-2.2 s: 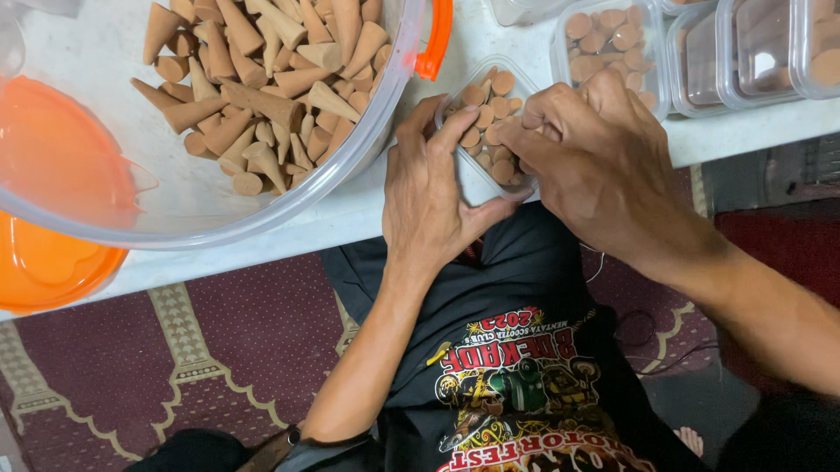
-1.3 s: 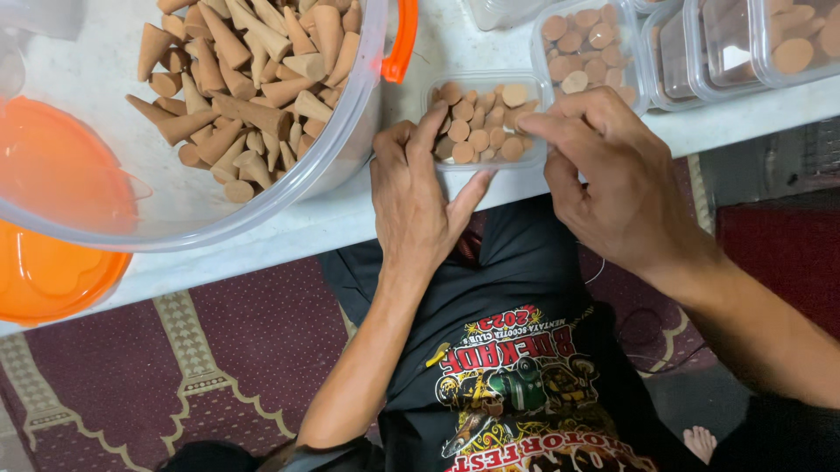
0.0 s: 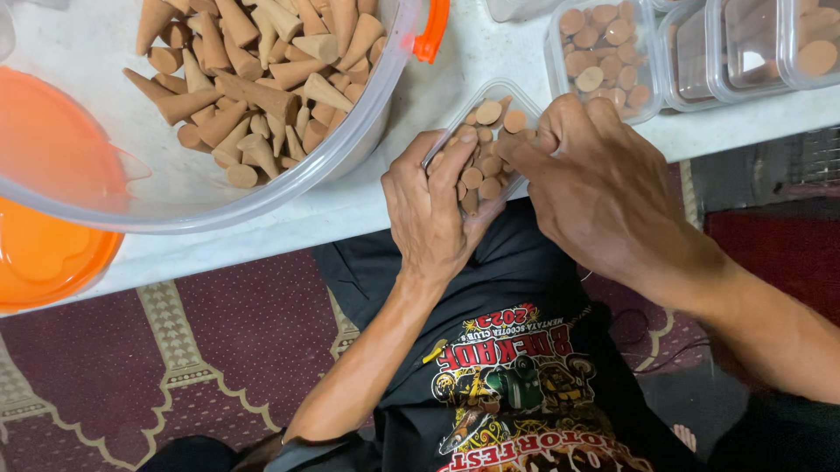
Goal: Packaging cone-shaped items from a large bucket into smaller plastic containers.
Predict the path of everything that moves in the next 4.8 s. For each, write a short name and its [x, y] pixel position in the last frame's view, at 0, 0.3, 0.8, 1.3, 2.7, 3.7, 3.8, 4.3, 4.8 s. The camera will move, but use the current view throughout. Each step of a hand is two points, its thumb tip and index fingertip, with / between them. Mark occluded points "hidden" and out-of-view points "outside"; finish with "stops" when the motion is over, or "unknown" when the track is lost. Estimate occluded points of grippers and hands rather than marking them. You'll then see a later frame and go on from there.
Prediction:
small clear plastic container of cones: [483, 148] [487, 152] [502, 145] [504, 146] [494, 152] [496, 150] [495, 152] [489, 150] [498, 148]
brown incense cone: [514, 121] [514, 121] [514, 121] [514, 121] hidden [532, 130] [541, 125] [549, 126] [549, 130]
left hand: [502, 185]/[466, 138] [513, 195]/[472, 131] [532, 196]/[514, 140] [526, 194]/[499, 155] [503, 198]/[486, 139] [516, 200]/[478, 139] [516, 213]/[471, 135] [503, 219]/[442, 153] [531, 215]/[497, 155]
right hand: [542, 166]/[521, 162] [555, 171]/[520, 151] [550, 166]/[533, 145] [546, 154]/[539, 150] [529, 159]/[540, 149] [548, 136]/[540, 114] [555, 133]/[550, 112] [562, 138]/[562, 114] [554, 139]/[560, 120]

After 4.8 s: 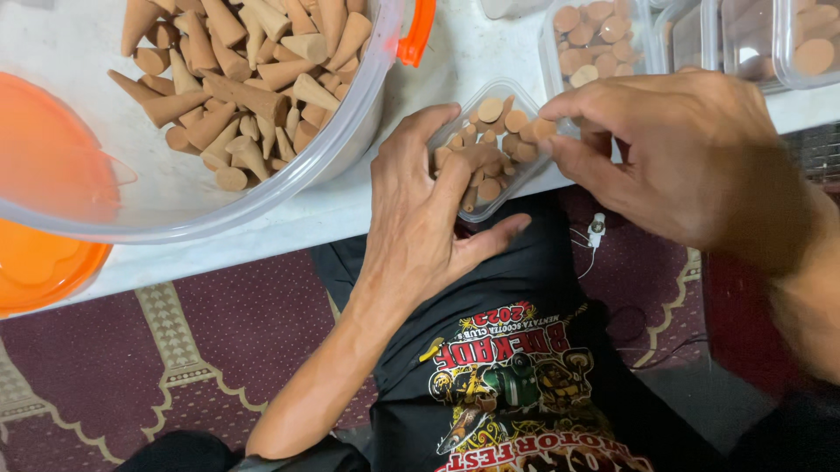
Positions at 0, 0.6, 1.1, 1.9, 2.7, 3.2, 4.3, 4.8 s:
brown incense cone: [543, 130] [508, 123] [490, 126] [516, 129] [497, 151] [505, 151] [499, 152] [498, 147]
left hand: [526, 216]/[491, 155] [513, 193]/[477, 144] [499, 198]/[456, 136] [515, 210]/[485, 133] [511, 210]/[481, 137] [511, 210]/[483, 168] [512, 205]/[482, 150] [514, 204]/[480, 158]
right hand: [548, 139]/[555, 119] [512, 129]/[520, 117] [498, 127]/[504, 128] [516, 134]/[529, 128] [507, 149]/[522, 156] [522, 155]/[547, 156] [509, 148]/[541, 158] [519, 145]/[556, 158]

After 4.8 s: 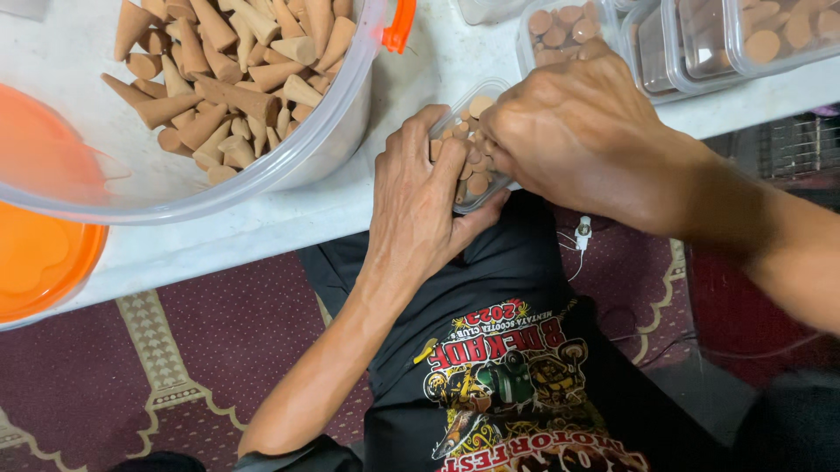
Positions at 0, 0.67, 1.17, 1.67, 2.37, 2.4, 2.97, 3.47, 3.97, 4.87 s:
left hand: [502, 195]/[468, 151] [504, 198]/[469, 138] [498, 252]/[455, 177] outside [74, 87]/[111, 51] [77, 88]/[118, 60] [130, 60]/[162, 29] [149, 101]/[166, 40] [159, 39]/[184, 7] [301, 104]/[277, 116]
right hand: [504, 139]/[540, 150] [509, 133]/[544, 135] [541, 86]/[539, 84] outside outside/[374, 7] outside/[371, 6] [370, 19]/[389, 45] [312, 31]/[339, 65] [284, 41]/[319, 51] [596, 31]/[536, 31]

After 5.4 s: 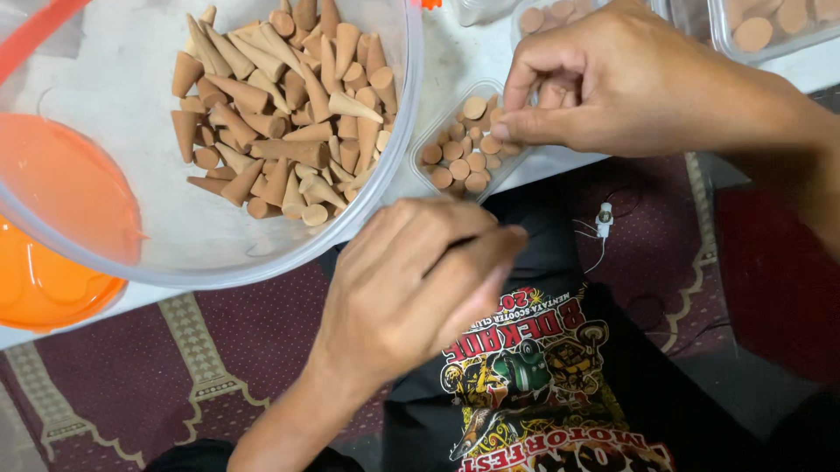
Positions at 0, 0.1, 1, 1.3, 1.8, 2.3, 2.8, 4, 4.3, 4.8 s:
small clear plastic container of cones: [470, 144] [470, 144] [481, 139] [477, 138] [475, 139] [474, 137] [481, 137] [482, 115] [476, 114] [462, 131]
left hand: [501, 247]/[502, 232] [472, 220]/[469, 205] [511, 190]/[469, 127] [509, 188]/[471, 126] [504, 189]/[487, 148] [495, 187]/[476, 151] [492, 186]/[477, 115] [505, 157]/[466, 74] [503, 152]/[463, 74] [485, 171]/[444, 81]
right hand: [501, 134]/[519, 123] [494, 134]/[508, 125] [516, 120]/[510, 108] [498, 119]/[496, 115] [500, 117]/[510, 120] [494, 123]/[530, 140] [524, 107]/[514, 108] [532, 106]/[518, 78] [526, 111]/[522, 68] [506, 147]/[509, 78]

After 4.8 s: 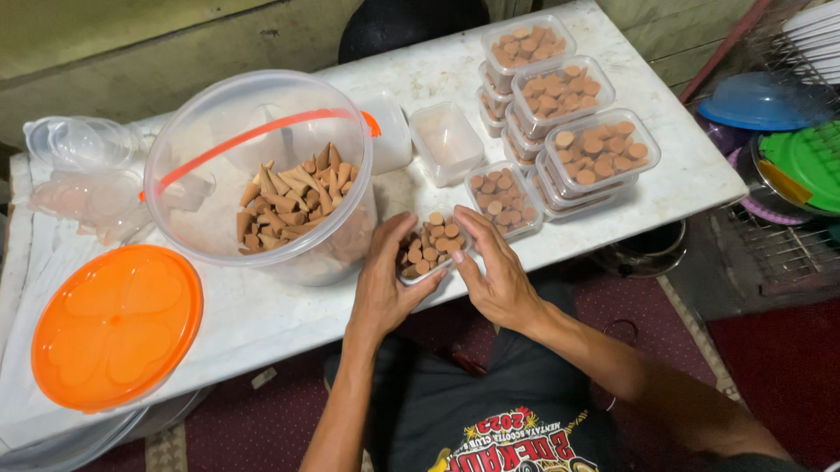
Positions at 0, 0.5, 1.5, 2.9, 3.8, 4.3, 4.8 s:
small clear plastic container of cones: [430, 245] [424, 247] [423, 243] [407, 247] stops
brown incense cone: hidden hidden hidden hidden hidden [303, 188] [432, 182]
left hand: [448, 271]/[417, 216] [438, 272]/[407, 230] [434, 267]/[421, 251] [260, 205]/[266, 183] [257, 227]/[267, 215] [247, 208]/[258, 212] [285, 206]/[294, 187]
right hand: [459, 252]/[455, 213] [446, 242]/[436, 215] [445, 248]/[437, 243] [330, 176]/[346, 181] [311, 200]/[327, 193] [312, 178]/[302, 188] [512, 179]/[484, 167]

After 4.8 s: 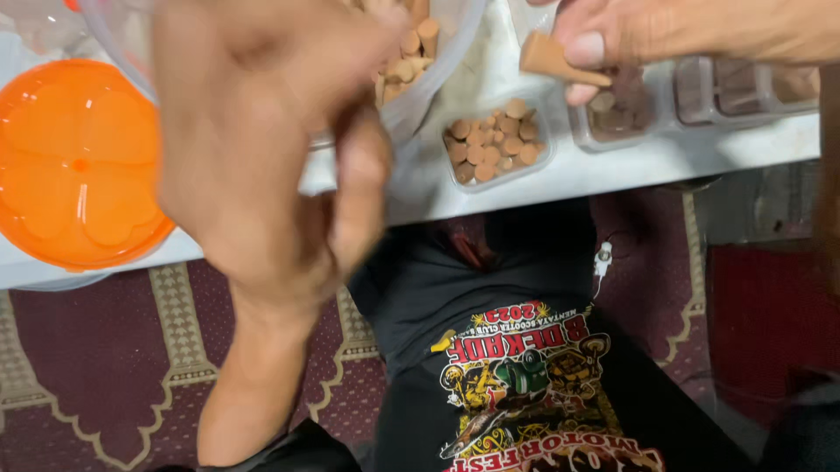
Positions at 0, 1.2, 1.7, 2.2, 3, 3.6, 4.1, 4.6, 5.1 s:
brown incense cone: [558, 60] [519, 145] [517, 157] [521, 152] [508, 162] [500, 166] [499, 171] [498, 169] hidden
left hand: [384, 85]/[414, 53] [512, 186]/[499, 162] [513, 184]/[493, 162] [507, 183]/[505, 152] [503, 188]/[495, 161] [507, 194]/[491, 156] [508, 191]/[489, 143] [504, 190]/[489, 134] [504, 197]/[473, 126]
right hand: [698, 86]/[651, 53] [518, 154]/[519, 142] [514, 158]/[520, 156] [527, 157]/[524, 152] [516, 171]/[511, 159] [514, 173]/[503, 162] [511, 174]/[511, 168] [518, 169]/[503, 162] [516, 156]/[488, 171]

